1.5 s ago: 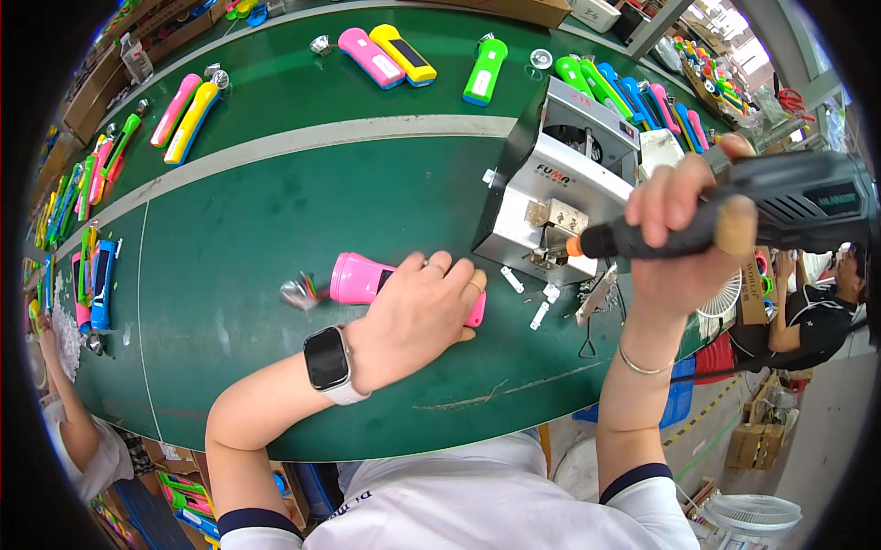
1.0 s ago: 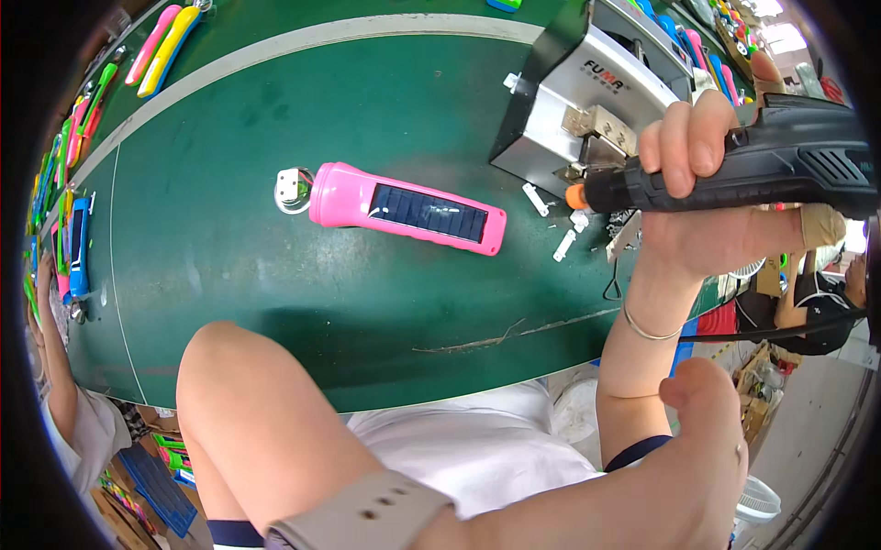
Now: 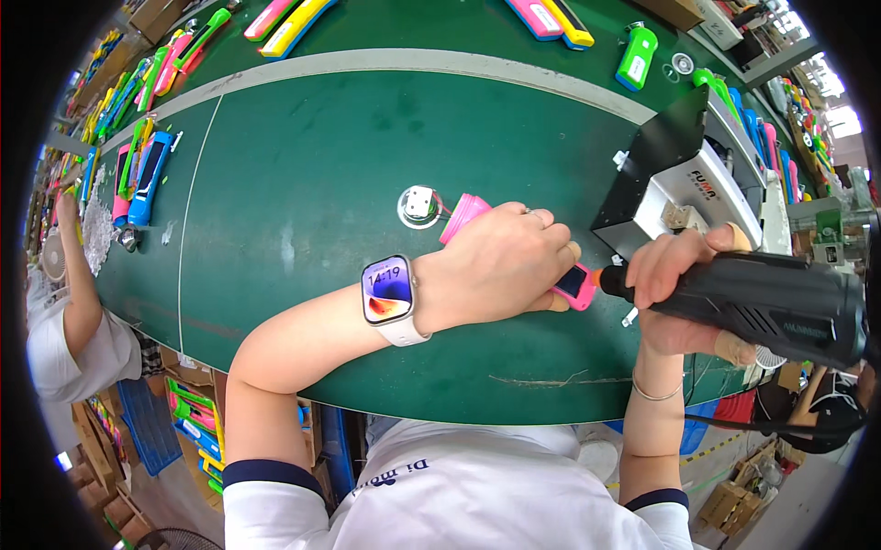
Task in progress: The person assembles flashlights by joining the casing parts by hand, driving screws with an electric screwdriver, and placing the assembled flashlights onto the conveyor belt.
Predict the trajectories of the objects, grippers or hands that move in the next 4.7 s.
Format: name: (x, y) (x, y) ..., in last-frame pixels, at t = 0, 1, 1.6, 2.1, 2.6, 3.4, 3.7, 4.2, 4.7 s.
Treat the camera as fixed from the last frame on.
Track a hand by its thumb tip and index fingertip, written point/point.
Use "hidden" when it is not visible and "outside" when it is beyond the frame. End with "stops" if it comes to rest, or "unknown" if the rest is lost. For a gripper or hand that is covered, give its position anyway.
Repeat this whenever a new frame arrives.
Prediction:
black electric screwdriver: (743, 300) (802, 242) (762, 309) (748, 291) (774, 324) (816, 317) stops
pink and green flashlight: (518, 254) (524, 228) (526, 229) (531, 229) (515, 274) (505, 299) (509, 293) (516, 270) (507, 11)
blue and yellow flashlight: (296, 25) (296, 25) (296, 25) (296, 25) (296, 25) (296, 25) (296, 25) (296, 25) outside
left hand: (549, 304)/(563, 259) (525, 256)/(536, 208) (529, 253)/(539, 207) (529, 254)/(541, 208) (493, 293)/(511, 248) (488, 324)/(500, 278) (490, 316)/(506, 270) (488, 290)/(509, 245) (376, 26)/outside
right hand: (750, 397)/(714, 218) (852, 308)/(811, 174) (781, 413)/(789, 218) (753, 394)/(736, 204) (810, 404)/(805, 240) (523, 330)/(543, 289) (527, 314)/(542, 281) (535, 301)/(539, 260) (773, 346)/(818, 362)

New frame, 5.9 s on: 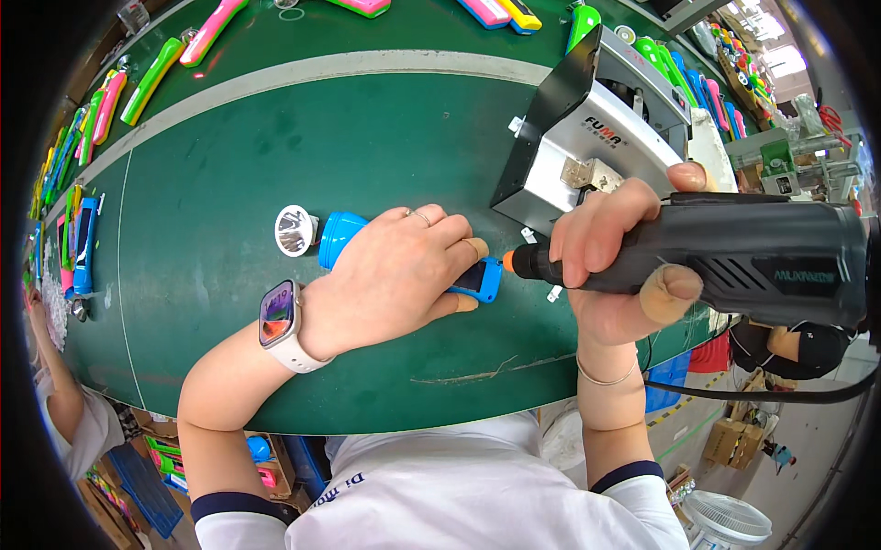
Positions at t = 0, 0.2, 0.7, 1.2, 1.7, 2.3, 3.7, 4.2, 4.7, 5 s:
black electric screwdriver: (709, 254) (686, 269) (763, 199) (701, 282) (723, 300) (729, 294) (800, 294) (800, 294) (778, 280) (789, 248)
blue and yellow flashlight: (410, 261) (407, 260) (412, 244) (411, 244) (412, 289) (411, 297) (416, 309) (414, 228) (322, 8) (322, 8)
green and pink flashlight: (213, 27) (213, 27) (213, 27) (213, 27) (213, 27) (213, 27) (213, 27) (213, 27) (231, 11) (371, 199)
left hand: (459, 304)/(478, 256) (457, 305)/(474, 256) (443, 272)/(459, 215) (437, 272)/(443, 218) (406, 309)/(418, 248) (400, 320)/(404, 272) (397, 317)/(404, 269) (389, 232)/(397, 198) (243, 26)/(215, 29) (421, 266)/(444, 205)
right hand: (710, 290)/(662, 135) (626, 310)/(614, 157) (797, 182)/(761, 112) (741, 383)/(681, 154) (783, 398)/(769, 191) (771, 383)/(741, 193) (440, 298)/(449, 274) (446, 294)/(450, 238) (772, 308)/(760, 219) (830, 267)/(810, 158)

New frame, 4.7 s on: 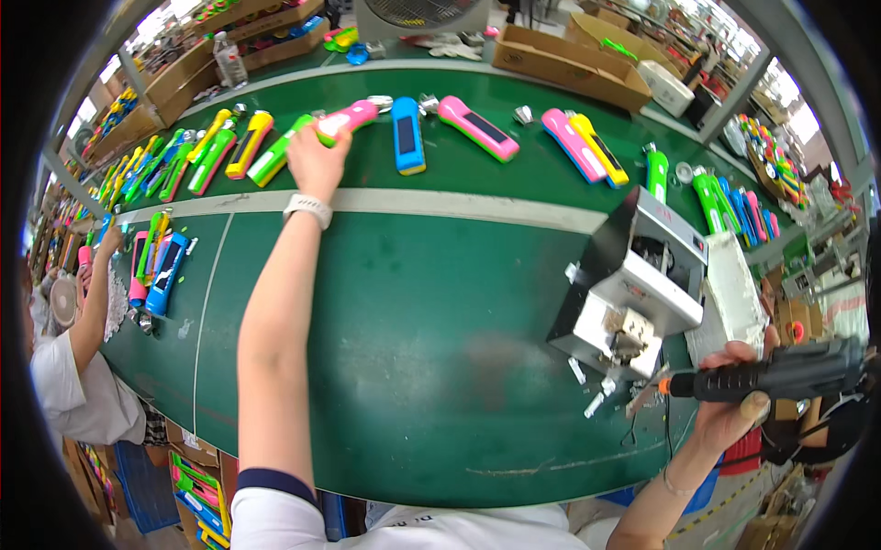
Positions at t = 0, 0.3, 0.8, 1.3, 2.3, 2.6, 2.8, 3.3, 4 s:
black electric screwdriver: (771, 377) (769, 353) (718, 381) (655, 394) (740, 311) (688, 385) (665, 383) (732, 401) (771, 352)
green and pink flashlight: (344, 121) (465, 336) (486, 382) (482, 382) (484, 361) (481, 359) (484, 359) (473, 396) (467, 392)
left hand: (346, 131)/(320, 125) (485, 378)/(511, 332) (507, 414)/(524, 375) (507, 414)/(522, 375) (490, 371)/(501, 326) (491, 376)/(498, 334) (491, 376)/(498, 333) (450, 409)/(468, 367) (455, 406)/(457, 371)
right hand: (768, 400)/(766, 325) (803, 357)/(793, 271) (752, 402)/(722, 290) (612, 425)/(620, 321) (803, 342)/(739, 241) (715, 467)/(686, 302) (681, 450)/(630, 300) (775, 464)/(762, 331) (487, 405)/(499, 372)

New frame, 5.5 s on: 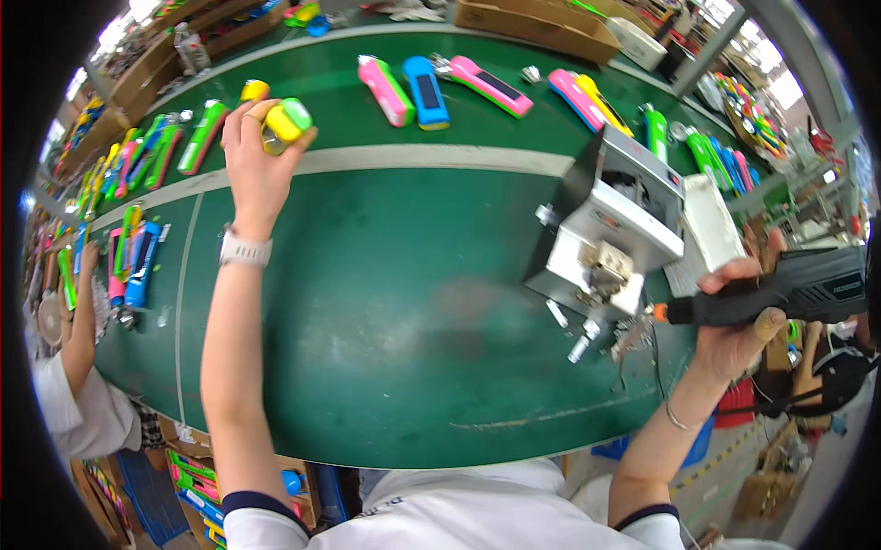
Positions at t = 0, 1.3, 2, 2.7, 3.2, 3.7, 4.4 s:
black electric screwdriver: (771, 296) (651, 342) (708, 305) (661, 310) (763, 302) stops
yellow and green flashlight: (285, 124) (447, 341) (460, 309) (458, 308) (456, 355) stops
left hand: (302, 128)/(276, 100) (490, 382)/(507, 341) (472, 336)/(488, 291) (469, 331)/(486, 290) (433, 379)/(441, 332) (442, 373)/(439, 338) (436, 371)/(430, 334)
right hand: (781, 325)/(764, 230) (635, 419)/(577, 276) (763, 349)/(707, 211) (654, 387)/(606, 244) (544, 392)/(585, 343) (473, 371)/(486, 340) (472, 370)/(482, 336)

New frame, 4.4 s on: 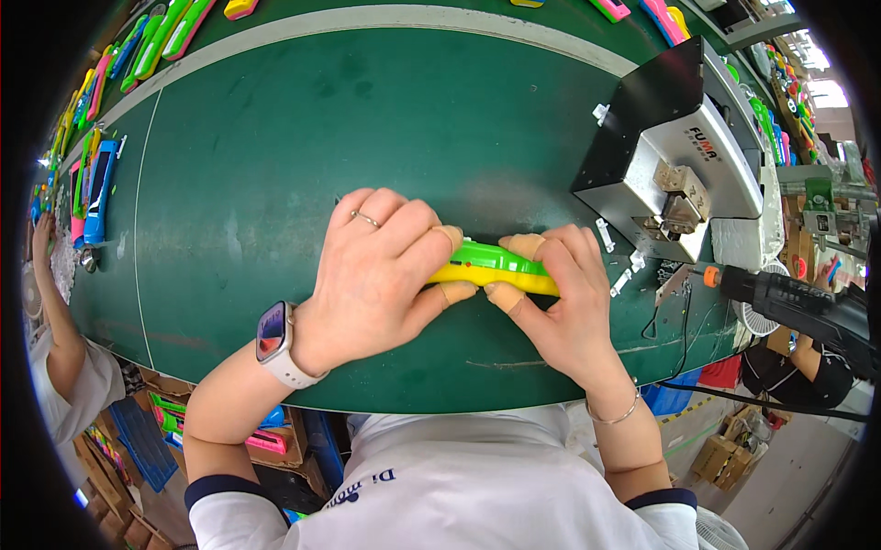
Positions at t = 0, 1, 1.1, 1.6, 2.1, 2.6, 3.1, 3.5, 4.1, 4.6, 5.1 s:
black electric screwdriver: (798, 304) (798, 304) (798, 304) (798, 304) (815, 300) (848, 292) (808, 309) (797, 302) (817, 228) (782, 308) (789, 311)
yellow and green flashlight: (475, 265) (474, 260) (474, 259) (482, 247) outside stops
yellow and pink flashlight: (242, 7) (242, 7) (242, 7) (242, 7) outside (495, 130) (517, 260) (516, 261) (559, 236) (565, 237) (532, 291)
left hand: (451, 288)/(449, 240) (453, 280)/(463, 225) (453, 279)/(461, 223) (450, 272)/(457, 217) outside (487, 188)/(521, 125) (508, 287)/(524, 231) (513, 293)/(527, 234) (486, 243)/(504, 182) (492, 246)/(509, 189) (460, 289)/(476, 229)
right hand: (496, 290)/(514, 248) (500, 289)/(501, 250) (499, 287)/(503, 250) (499, 282)/(513, 218) (809, 327)/(810, 251) (842, 287)/(835, 191) (818, 337)/(784, 171) (673, 335)/(679, 167) (849, 235)/(815, 141) (713, 323)/(706, 176) (819, 372)/(819, 227)

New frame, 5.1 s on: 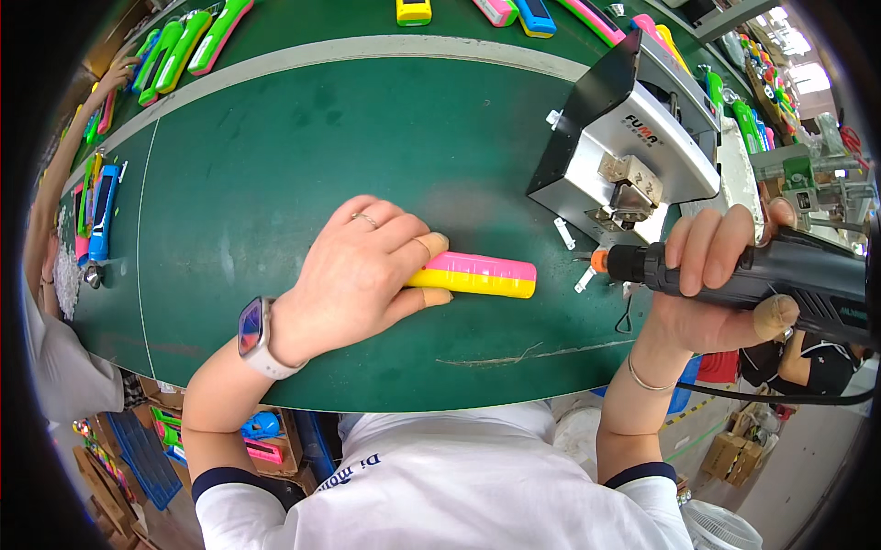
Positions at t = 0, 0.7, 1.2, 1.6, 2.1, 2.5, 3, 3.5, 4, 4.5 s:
black electric screwdriver: (750, 278) (743, 268) (745, 267) (748, 284) (814, 217) (760, 280) (745, 274) (791, 286) (752, 275) (725, 248)
yellow and pink flashlight: (447, 269) (456, 204) (408, 174) outside outside hidden hidden hidden hidden hidden
pink and green flashlight: (220, 34) (220, 34) (220, 34) (228, 25) (448, 232) (460, 241) (459, 242) (485, 256) (459, 245) (458, 241)
left hand: (429, 292)/(439, 235) (438, 227)/(437, 175) (435, 219)/(438, 172) (252, 47)/(223, 32) (492, 285)/(514, 239) (491, 283)/(507, 237) (491, 285)/(506, 241) (642, 172)/(657, 153) (474, 276)/(503, 226) (472, 281)/(498, 228)
right hand: (800, 341)/(778, 189) (761, 297)/(730, 181) (740, 284)/(719, 185) (735, 302)/(717, 202) (828, 290)/(775, 130) (781, 377)/(752, 173) (773, 388)/(754, 181) (815, 413)/(840, 226) (793, 370)/(772, 175) (731, 370)/(664, 171)

